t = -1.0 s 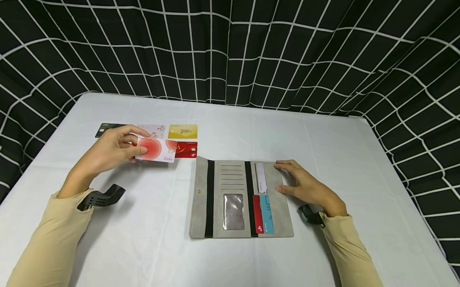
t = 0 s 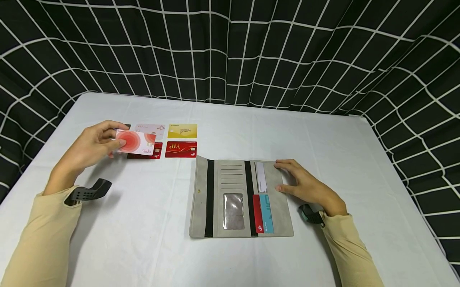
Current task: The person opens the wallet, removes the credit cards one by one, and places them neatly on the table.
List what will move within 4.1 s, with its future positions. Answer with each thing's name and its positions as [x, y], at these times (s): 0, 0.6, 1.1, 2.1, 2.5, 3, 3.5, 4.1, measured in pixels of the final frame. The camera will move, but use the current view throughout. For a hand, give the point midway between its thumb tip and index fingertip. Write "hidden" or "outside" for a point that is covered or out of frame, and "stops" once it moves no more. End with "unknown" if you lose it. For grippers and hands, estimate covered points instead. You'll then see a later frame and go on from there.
white card with red circles: [135, 143] [122, 140] [110, 139] [106, 146] stops
left hand: [131, 137] [116, 135] [105, 132] [100, 141] [98, 141] [98, 142] [97, 142] [102, 134]

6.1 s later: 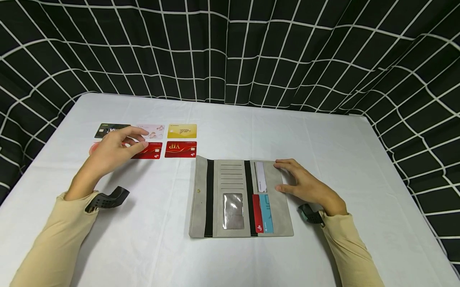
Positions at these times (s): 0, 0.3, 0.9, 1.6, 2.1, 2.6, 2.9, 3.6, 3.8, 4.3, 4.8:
left hand: [151, 139] [158, 142] [179, 146] [208, 148] [230, 154] [245, 160] [254, 164] [264, 166] stops

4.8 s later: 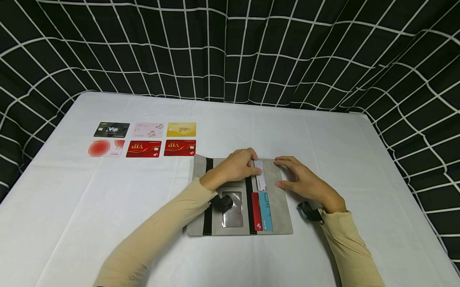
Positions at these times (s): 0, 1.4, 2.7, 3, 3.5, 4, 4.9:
pale lilac VIP card with diamond: [260, 175] [259, 175] [255, 175] [254, 175] [250, 175] [244, 176] [238, 179]
left hand: [263, 166] [261, 167] [255, 169] [255, 167] [256, 167] [249, 170] [242, 174]

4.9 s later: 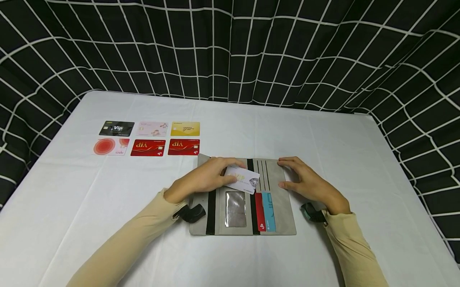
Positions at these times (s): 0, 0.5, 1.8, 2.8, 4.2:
pale lilac VIP card with diamond: [242, 179] [240, 181] [230, 175] [217, 165] [185, 148]
left hand: [246, 174] [243, 176] [230, 171] [216, 162] [185, 147]

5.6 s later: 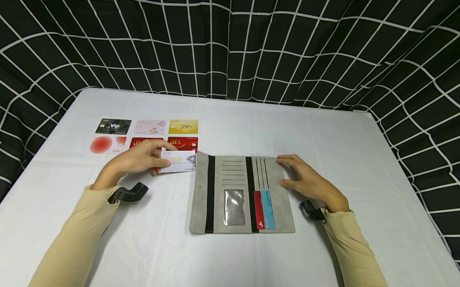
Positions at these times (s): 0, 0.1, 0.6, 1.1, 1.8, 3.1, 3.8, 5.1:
left hand: [177, 160] [178, 160] [178, 161] [177, 162] [182, 160] [203, 165] [225, 174] [257, 190]

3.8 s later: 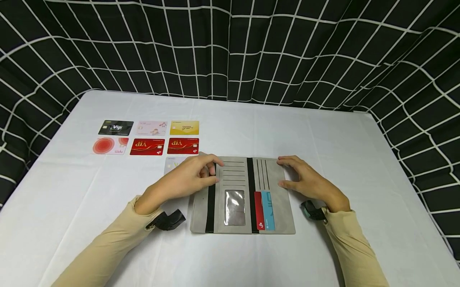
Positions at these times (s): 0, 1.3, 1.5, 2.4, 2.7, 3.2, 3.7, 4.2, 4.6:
left hand: [226, 174] [257, 190] [260, 193] [261, 198] [259, 198] [259, 198] [261, 198] [259, 198] [256, 198]

